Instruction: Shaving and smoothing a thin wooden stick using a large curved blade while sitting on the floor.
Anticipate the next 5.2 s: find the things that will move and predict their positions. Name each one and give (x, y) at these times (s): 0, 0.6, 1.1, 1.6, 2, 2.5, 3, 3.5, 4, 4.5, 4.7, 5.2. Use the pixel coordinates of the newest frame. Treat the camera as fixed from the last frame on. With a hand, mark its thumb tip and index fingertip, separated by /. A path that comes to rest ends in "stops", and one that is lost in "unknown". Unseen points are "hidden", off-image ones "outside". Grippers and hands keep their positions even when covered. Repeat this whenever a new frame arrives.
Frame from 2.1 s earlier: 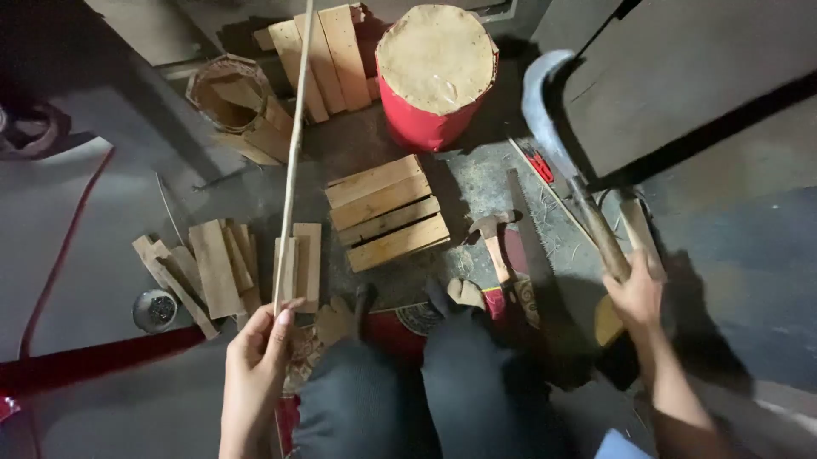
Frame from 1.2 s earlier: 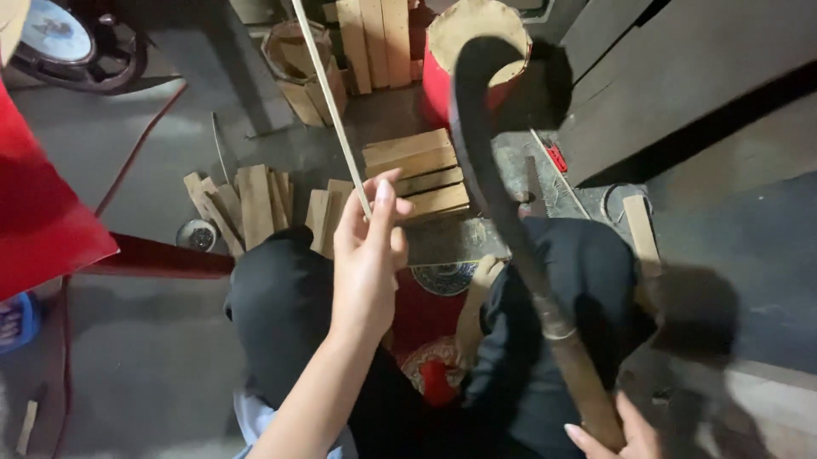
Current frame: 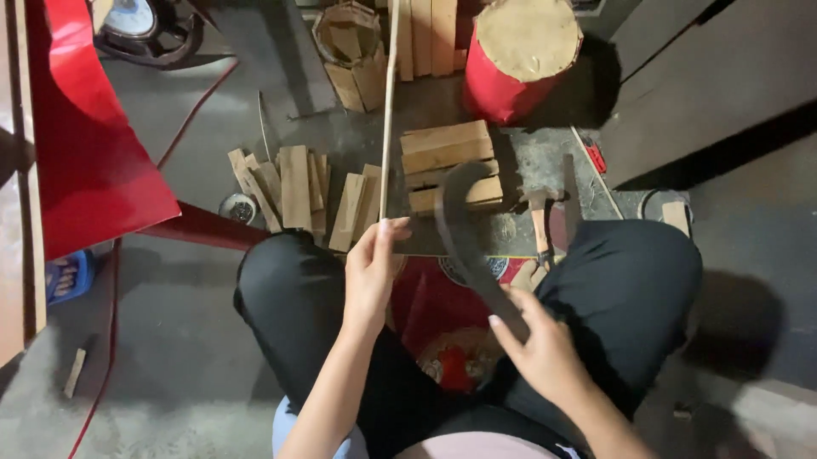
thin wooden stick: (388, 108) (488, 131) (530, 148) (530, 152) (524, 148) (526, 153) (527, 154) (561, 178) (557, 174) (534, 174) (527, 179) (526, 184)
curved blade with wooden handle: (500, 303) (477, 301) (471, 299) (469, 287) (465, 286) (482, 259) (500, 245) (510, 254) (502, 266) (475, 299) (473, 293) (475, 283)
left hand: (385, 226)/(405, 223) (422, 266)/(437, 289) (437, 293)/(452, 289) (434, 287)/(444, 281) (426, 286)/(434, 298) (424, 289)/(441, 277) (427, 290)/(443, 278) (434, 302)/(449, 295) (454, 281)/(469, 276) (442, 288)/(454, 276) (443, 289)/(451, 281) (443, 288)/(447, 284)
right hand: (498, 326)/(504, 290) (473, 323)/(482, 262) (466, 318)/(472, 260) (468, 304)/(478, 249) (463, 302)/(475, 245) (487, 275)/(496, 228) (497, 262)/(505, 223) (515, 263)/(500, 213) (502, 274)/(488, 226) (462, 306)/(464, 255) (465, 306)/(476, 255) (470, 298)/(478, 246)

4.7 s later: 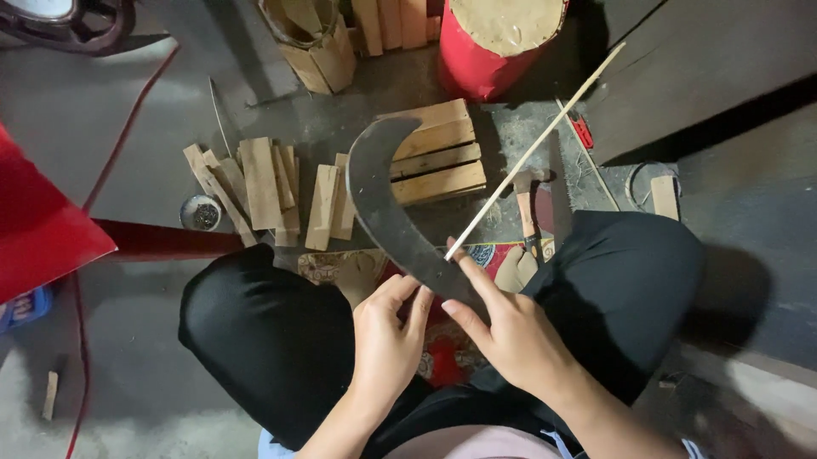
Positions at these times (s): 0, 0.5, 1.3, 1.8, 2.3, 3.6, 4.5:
curved blade with wooden handle: (462, 293) (464, 282) (467, 286) (484, 250) (468, 279) (468, 266) (474, 262)
left hand: (429, 293)/(438, 283) (429, 292)/(433, 286) (422, 288)/(430, 286) (421, 282)/(435, 274) (420, 275)/(428, 269) (423, 266)/(428, 261) (434, 280)/(436, 272)
right hand: (454, 308)/(464, 251) (459, 299)/(466, 242) (457, 301)/(471, 275) (472, 269)/(498, 261) (455, 295)/(477, 286) (454, 279)/(477, 269) (481, 263)/(453, 240)

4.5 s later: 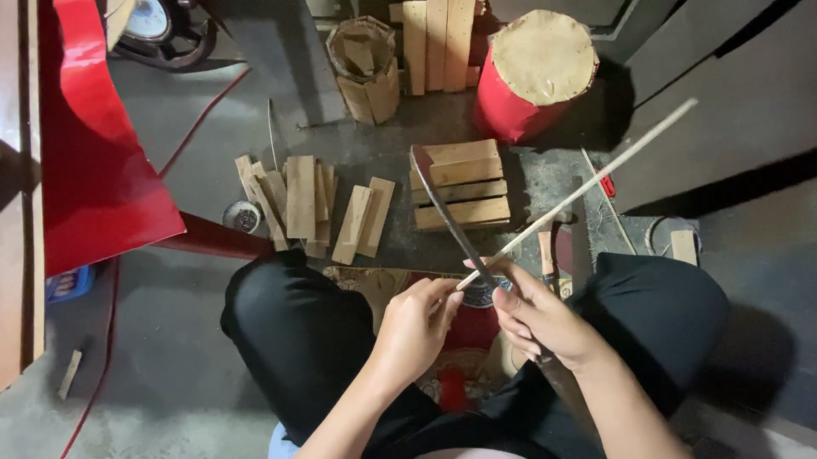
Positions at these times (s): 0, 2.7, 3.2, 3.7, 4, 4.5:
thin wooden stick: (551, 213) (532, 210) (536, 208) (488, 189) (478, 213) (475, 235)
curved blade with wooden handle: (495, 287) (504, 274) (496, 276) (479, 288) (464, 302) (477, 291)
right hand: (502, 288)/(476, 265) (497, 262)/(489, 242) (494, 275)/(478, 249) (465, 296)/(470, 259) (453, 312)/(463, 276) (461, 302)/(469, 278)

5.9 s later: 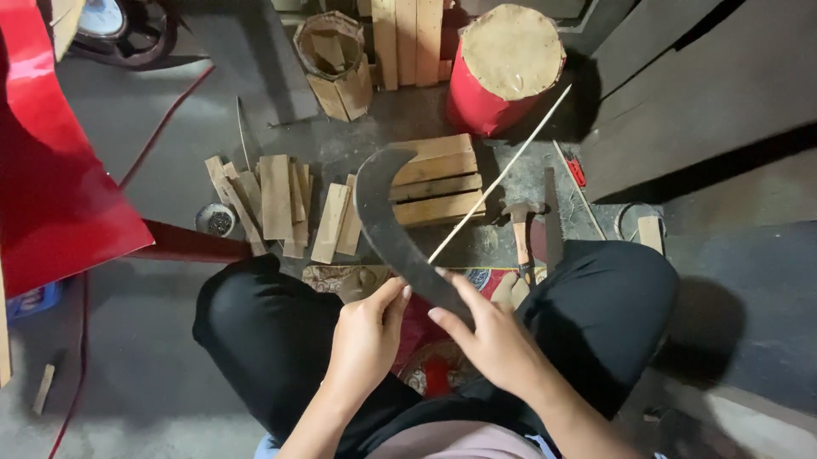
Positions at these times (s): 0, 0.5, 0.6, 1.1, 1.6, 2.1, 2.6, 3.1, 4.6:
thin wooden stick: (457, 229) (457, 226) (457, 229) (456, 229) (454, 237) (450, 237) (449, 239) (441, 244) (434, 251)
curved blade with wooden handle: (451, 302) (454, 298) (452, 301) (455, 297) (471, 273) (468, 274) (464, 288) (506, 233) (475, 261)
right hand: (441, 309)/(445, 272) (444, 308)/(444, 276) (444, 307)/(446, 275) (447, 308)/(449, 277) (464, 290)/(467, 266) (464, 288)/(468, 264) (460, 290)/(465, 264) (501, 251)/(503, 243) (465, 278)/(475, 229)

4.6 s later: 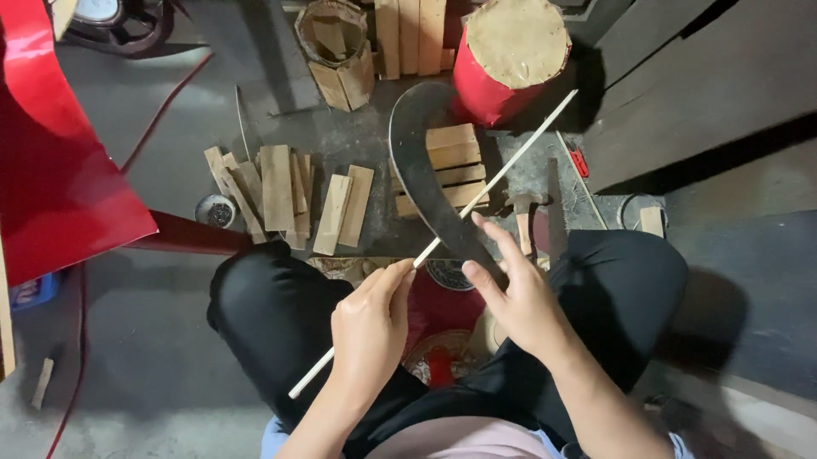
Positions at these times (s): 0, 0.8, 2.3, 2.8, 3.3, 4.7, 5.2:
thin wooden stick: (435, 242) (426, 251) (418, 249) (414, 254) (418, 252) (424, 262) (417, 266)
curved blade with wooden handle: (476, 252) (468, 259) (494, 218) (472, 250) (475, 257) (492, 243) (485, 254)
left hand: (403, 281)/(410, 266) (398, 288)/(404, 272) (385, 284)/(390, 268) (383, 283)/(388, 269) (385, 284)/(391, 272) (392, 285)/(400, 267) (390, 284)/(399, 263)
right hand: (467, 270)/(476, 220) (466, 263)/(467, 252) (485, 236)/(485, 236) (477, 256)/(484, 246) (481, 265)/(493, 248) (489, 258)/(488, 264) (490, 259)/(487, 259)

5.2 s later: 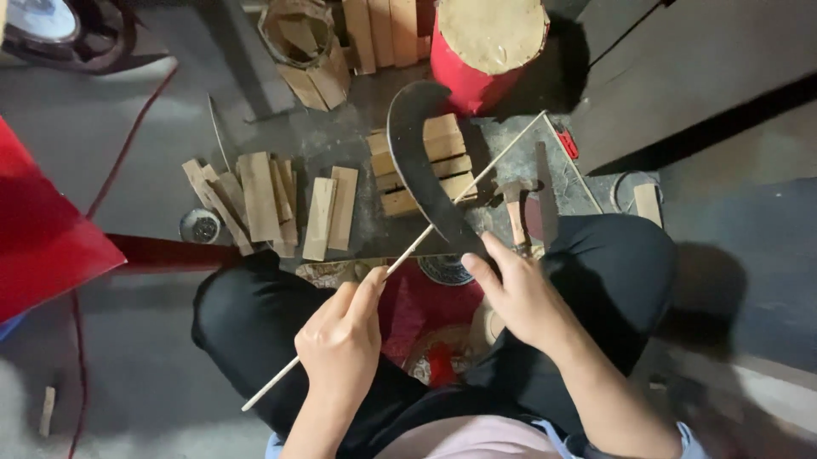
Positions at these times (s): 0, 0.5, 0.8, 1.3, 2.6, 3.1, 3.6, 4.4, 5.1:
thin wooden stick: (397, 263) (408, 221) (419, 218) (412, 212) (427, 168) (428, 182) (426, 204) (453, 237) (406, 250)
curved blade with wooden handle: (470, 245) (446, 269) (434, 270) (438, 272) (435, 279) (428, 279) (451, 253) (494, 211) (439, 265)
left hand: (371, 284)/(378, 262) (385, 263)/(401, 261) (398, 253)/(410, 261) (391, 250)/(400, 248) (390, 269)/(404, 255) (383, 276)/(397, 263) (383, 282)/(401, 266) (389, 306)/(406, 298) (402, 270)/(412, 252)
right hand: (474, 250)/(472, 250) (435, 280)/(444, 252) (422, 286)/(433, 255) (447, 308)/(460, 284) (452, 305)/(463, 287) (452, 306)/(468, 297) (473, 279)/(486, 273) (512, 244)/(481, 199) (464, 297)/(462, 258)

